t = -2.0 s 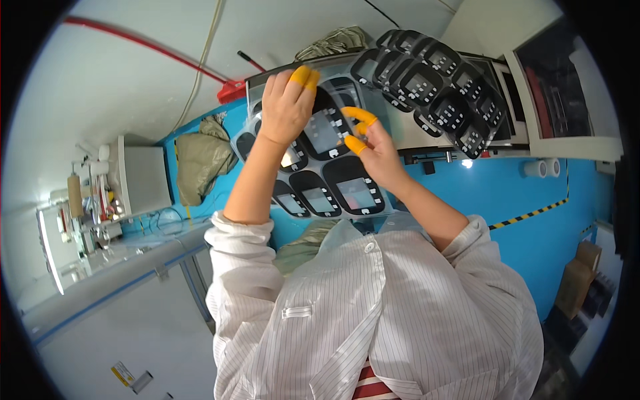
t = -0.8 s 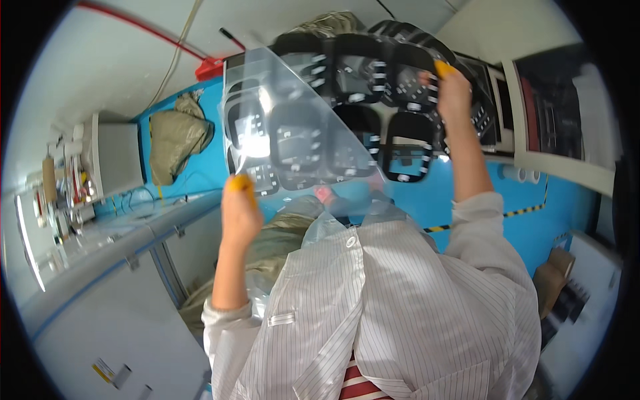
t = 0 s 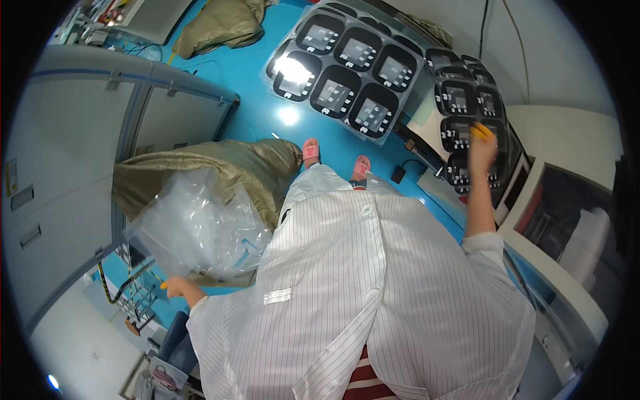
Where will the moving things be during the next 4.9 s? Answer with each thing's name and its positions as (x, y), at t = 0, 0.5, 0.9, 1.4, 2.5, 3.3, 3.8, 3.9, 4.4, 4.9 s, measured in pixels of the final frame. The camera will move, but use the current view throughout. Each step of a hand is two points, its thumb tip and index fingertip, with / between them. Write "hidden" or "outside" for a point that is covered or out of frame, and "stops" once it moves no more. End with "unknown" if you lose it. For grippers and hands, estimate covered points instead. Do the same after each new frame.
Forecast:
sheet of six black panels: (344, 70) (345, 67) (318, 79) (311, 128) (483, 33) (481, 137) (493, 128) stops
sheet of six black panels: hidden hidden hidden hidden (354, 63) (354, 63) (348, 46) (349, 50) (348, 51) (355, 44)
clear plastic film: (344, 70) (343, 64) (314, 68) (317, 128) (177, 211) (183, 201) hidden hidden hidden hidden
clear plastic film: hidden hidden hidden hidden (354, 63) (354, 63) (349, 46) (350, 50) (350, 50) (361, 41)
left hand: (171, 277)/(172, 283) (199, 210)/(196, 207) (284, 28)/(286, 5) (345, 35)/(353, 22) (186, 225)/(185, 234) (341, 122)/(344, 130) (335, 111)/(343, 117) (337, 118)/(344, 122) (330, 119)/(339, 120) (346, 112)/(352, 117)
right hand: (478, 137)/(478, 132) (399, 99)/(408, 102) (385, 98)/(394, 93) (391, 131)/(395, 124) (528, 99)/(523, 87) (506, 190)/(503, 187) (396, 72)/(396, 77) (392, 69)/(403, 74) (390, 78)/(405, 84) (404, 64)/(408, 57)

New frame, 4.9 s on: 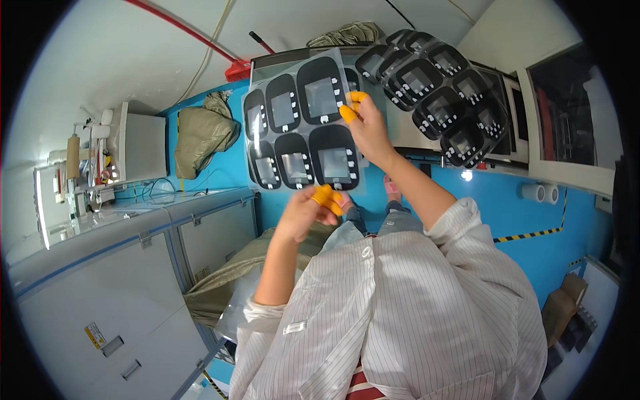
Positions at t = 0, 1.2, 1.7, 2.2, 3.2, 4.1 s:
sheet of six black panels: (292, 133) (320, 224) (467, 29) (469, 97) (461, 113) (461, 113)
sheet of six black panels: hidden hidden (304, 153) (304, 153) (282, 187) (316, 258)
clear plastic film: (292, 133) (318, 306) (261, 301) (263, 310) hidden hidden
clear plastic film: hidden hidden (304, 153) (304, 153) (283, 181) (313, 225)
left hand: (324, 190)/(332, 189) (307, 249)/(302, 251) (264, 332)/(264, 334) (254, 253)/(251, 255) (291, 186)/(277, 171) (290, 203)/(285, 198)
right hand: (346, 111)/(346, 101) (321, 109)/(312, 110) (531, 65)/(524, 59) (518, 130)/(514, 124) (332, 133)/(318, 125) (343, 185)/(321, 178)

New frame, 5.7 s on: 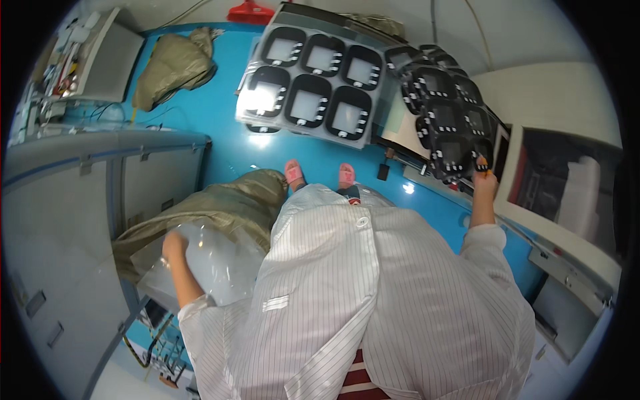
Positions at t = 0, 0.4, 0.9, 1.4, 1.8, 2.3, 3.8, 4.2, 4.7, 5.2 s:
sheet of six black panels: (314, 78) (319, 77) (297, 77) (301, 59) (292, 106) (340, 59) (466, 128) (460, 120) stops
sheet of six black panels: hidden hidden hidden hidden hidden hidden (317, 77) (317, 77) (310, 77) (291, 125)
clear plastic film: (314, 78) (318, 79) (291, 83) (298, 69) (283, 117) (302, 78) (155, 321) (199, 256) (199, 256) hidden
clear plastic film: hidden hidden hidden hidden hidden hidden (317, 77) (317, 77) (311, 77) (289, 125)
left hand: (179, 238)/(180, 239) (251, 109)/(236, 108) (224, 120)/(217, 115) (218, 87)/(212, 77) outside (349, 23)/(350, 15) (182, 362)/(187, 358) (193, 268)/(187, 277) (176, 234)/(174, 239) (276, 6)/outside
right hand: (489, 165)/(485, 159) (447, 140)/(448, 134) (346, 119)/(359, 115) (364, 85)/(364, 73) (392, 143)/(390, 121) (381, 99)/(381, 84) (487, 167)/(488, 169) (399, 88)/(406, 81) (373, 86)/(379, 85) (385, 123)/(391, 98)

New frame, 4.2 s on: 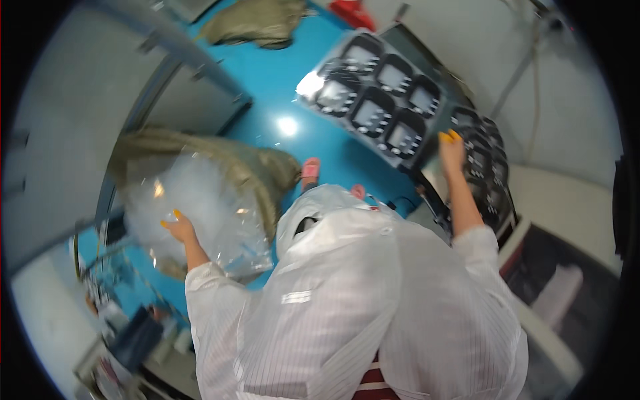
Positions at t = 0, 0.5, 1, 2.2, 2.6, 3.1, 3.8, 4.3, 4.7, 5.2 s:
sheet of six black panels: (380, 95) (376, 92) (366, 114) (407, 129) (377, 147) (417, 68) (504, 169) (483, 203) (481, 193) (481, 193)
sheet of six black panels: hidden hidden hidden hidden hidden hidden (377, 91) (377, 91) (364, 88) (368, 87)
clear plastic film: (380, 95) (375, 92) (363, 114) (402, 112) (391, 171) (396, 176) (194, 201) (194, 201) hidden hidden
clear plastic film: hidden hidden hidden hidden hidden hidden (377, 91) (377, 91) (364, 88) (368, 87)
left hand: (177, 215)/(166, 220) (180, 170)/(175, 175) (420, 21)/(436, 2) (383, 115)/(393, 104) (395, 228)/(371, 225) (316, 197)/(307, 209) (172, 236)/(158, 251) (207, 155)/(201, 158) (314, 86)/(297, 67) (316, 89)/(299, 65)
right hand: (444, 136)/(451, 133) (426, 124)/(430, 125) (448, 148)/(459, 132) (492, 172)/(498, 158) (506, 131)/(479, 112) (499, 77)/(493, 73) (522, 228)/(522, 220) (487, 252)/(486, 246) (441, 163)/(444, 157) (423, 115)/(429, 120)

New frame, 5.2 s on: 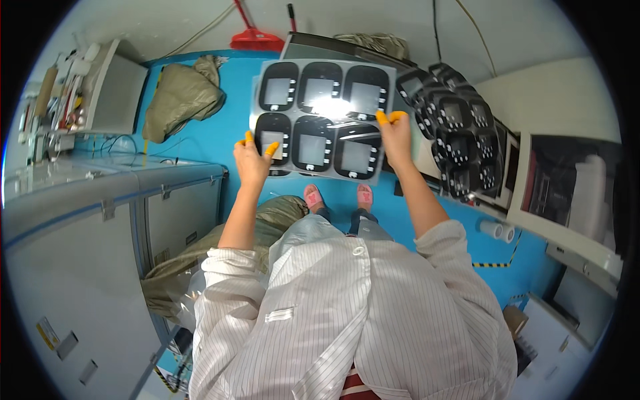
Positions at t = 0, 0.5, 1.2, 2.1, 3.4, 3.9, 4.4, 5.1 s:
sheet of six black panels: (318, 116) (336, 141) (364, 150) (334, 116) (492, 131) (471, 135) (471, 135) hidden
sheet of six black panels: hidden hidden hidden hidden (347, 122) (347, 122) (332, 113) (353, 245)
clear plastic film: (318, 116) (339, 138) (366, 147) (364, 126) (215, 311) (233, 293) (233, 293) hidden
clear plastic film: hidden hidden hidden hidden (347, 122) (347, 122) (333, 112) (367, 214)
left hand: (274, 147)/(248, 134) (249, 93)/(231, 84) (307, 117)/(301, 106) (347, 156)/(341, 157) (217, 333)/(226, 337) (229, 304)/(215, 312) (221, 283)/(221, 281) (259, 99)/(253, 91)
right hand: (380, 116)/(388, 116) (430, 138)/(433, 121) (455, 162)/(459, 149) (417, 109)/(410, 104) (490, 132)/(491, 133) (495, 148)/(494, 146) (394, 111)/(395, 111) (482, 191)/(481, 176)

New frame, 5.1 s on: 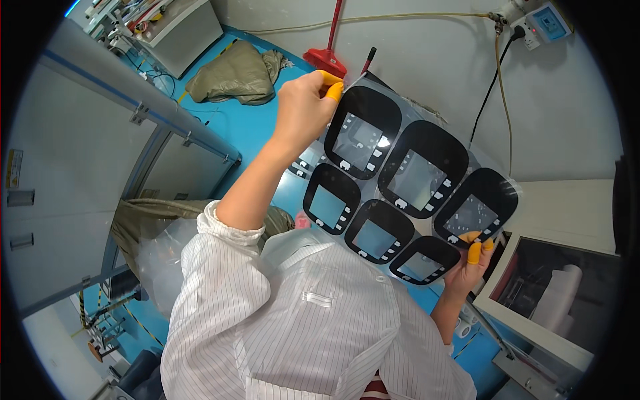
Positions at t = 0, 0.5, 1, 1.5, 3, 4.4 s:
sheet of six black panels: (398, 205) (398, 245) (389, 224) (364, 253) (465, 215) (474, 208)
sheet of six black panels: hidden hidden hidden hidden (333, 141) (338, 161)
clear plastic film: (398, 205) (400, 229) (386, 221) (385, 253) (188, 263) hidden
left hand: (336, 91)/(334, 83) (327, 104)/(332, 89) (354, 195)/(355, 184) (377, 281)/(358, 285) (172, 267)/(166, 268) (359, 86)/(364, 65)
right hand: (477, 247)/(480, 233) (486, 239)/(487, 227) (453, 215)/(451, 205) (450, 161)/(429, 160) (474, 260)/(473, 254) (414, 161)/(417, 146)

